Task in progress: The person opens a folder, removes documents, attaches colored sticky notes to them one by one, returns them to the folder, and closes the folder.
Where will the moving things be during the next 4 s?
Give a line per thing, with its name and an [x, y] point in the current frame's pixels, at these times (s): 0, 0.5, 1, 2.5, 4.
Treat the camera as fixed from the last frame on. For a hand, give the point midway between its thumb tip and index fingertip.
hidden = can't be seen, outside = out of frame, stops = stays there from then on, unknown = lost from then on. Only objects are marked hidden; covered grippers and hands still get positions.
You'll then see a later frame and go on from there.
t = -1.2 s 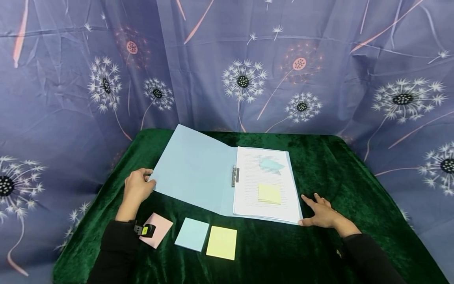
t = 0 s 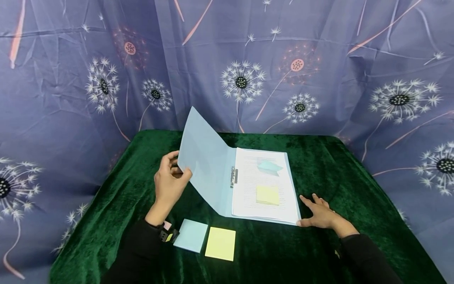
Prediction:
light blue folder: [233, 178] [244, 180] [256, 182] [264, 176] [261, 182]
left hand: [185, 161] [213, 172] [232, 186] [247, 204] [251, 215]

